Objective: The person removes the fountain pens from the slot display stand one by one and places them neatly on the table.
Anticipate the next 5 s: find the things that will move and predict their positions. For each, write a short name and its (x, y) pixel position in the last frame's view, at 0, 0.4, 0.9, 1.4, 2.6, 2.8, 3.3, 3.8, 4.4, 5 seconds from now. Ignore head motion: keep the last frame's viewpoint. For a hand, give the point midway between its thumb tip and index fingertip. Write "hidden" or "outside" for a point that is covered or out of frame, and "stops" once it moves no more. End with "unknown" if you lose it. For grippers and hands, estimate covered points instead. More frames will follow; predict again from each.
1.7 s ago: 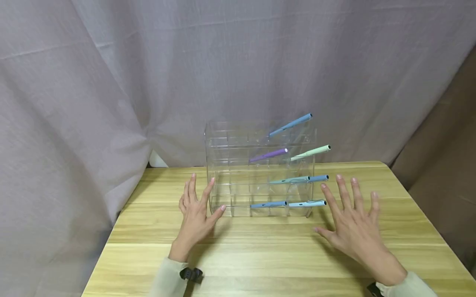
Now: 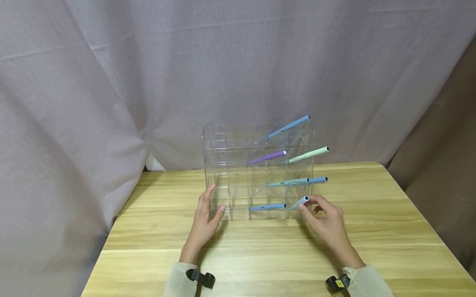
light blue fountain pen: (299, 204) (317, 204) (329, 199) (338, 204) (335, 219) (335, 220) (337, 224) stops
blue fountain pen: (268, 207) (268, 207) (268, 207) (268, 207) (268, 207) (268, 207) (268, 207) (268, 207) (268, 204) (281, 198)
right hand: (309, 204) (325, 195) (337, 193) (344, 200) (340, 214) (340, 213) (326, 208) (293, 207) (285, 201) (302, 189)

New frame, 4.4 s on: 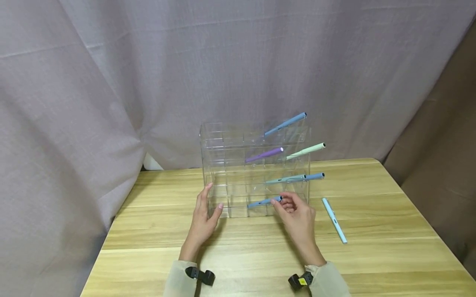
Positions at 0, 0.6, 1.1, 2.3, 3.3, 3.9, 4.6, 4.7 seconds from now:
blue fountain pen: (266, 201) (279, 195) (305, 210) (334, 206) (345, 209) (350, 218) stops
right hand: (283, 198) (299, 186) (315, 186) (336, 203) (349, 208) (347, 204) (329, 181) (327, 178)

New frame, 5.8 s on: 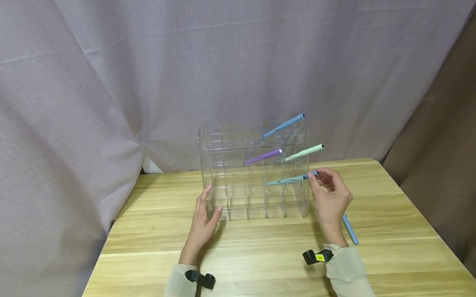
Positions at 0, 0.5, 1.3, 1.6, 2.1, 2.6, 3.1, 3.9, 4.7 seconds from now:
blue fountain pen: (309, 175) (309, 175) (320, 172) (331, 181) (335, 194) (345, 193) (364, 201) (353, 210) (350, 211)
right hand: (320, 171) (320, 171) (341, 166) (354, 166) (352, 175) (353, 187) (369, 198) (361, 204) (360, 205)

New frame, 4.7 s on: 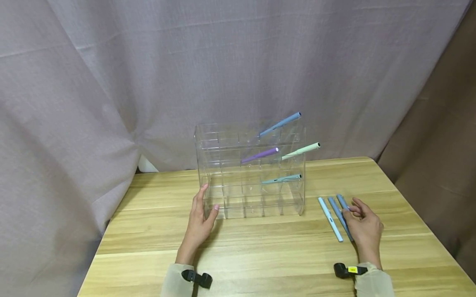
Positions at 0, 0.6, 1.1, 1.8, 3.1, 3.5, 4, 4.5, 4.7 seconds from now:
gray-green fountain pen: (282, 179) (282, 179) (282, 179) (282, 179) (282, 179) (285, 179) (291, 177) (300, 173) (308, 179)
right hand: (356, 203) (358, 200) (344, 186) (316, 179) (301, 171) (305, 171) (312, 170) (323, 166) (328, 165)

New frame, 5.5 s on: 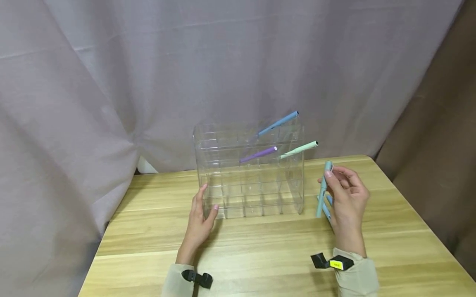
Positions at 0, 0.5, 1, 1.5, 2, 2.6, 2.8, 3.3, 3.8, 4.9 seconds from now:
gray-green fountain pen: (324, 189) (329, 187) (351, 184) (366, 188) (368, 190) (358, 203) (359, 203) (355, 203) (360, 209) (360, 209)
right hand: (336, 169) (331, 171) (354, 173) (368, 180) (369, 190) (360, 201) (360, 201) (361, 200) (364, 195) (333, 154)

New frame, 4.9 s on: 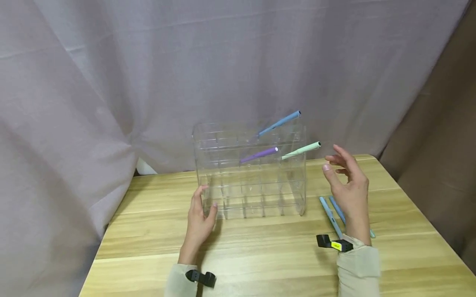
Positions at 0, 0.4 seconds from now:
right hand: (336, 155) (323, 149)

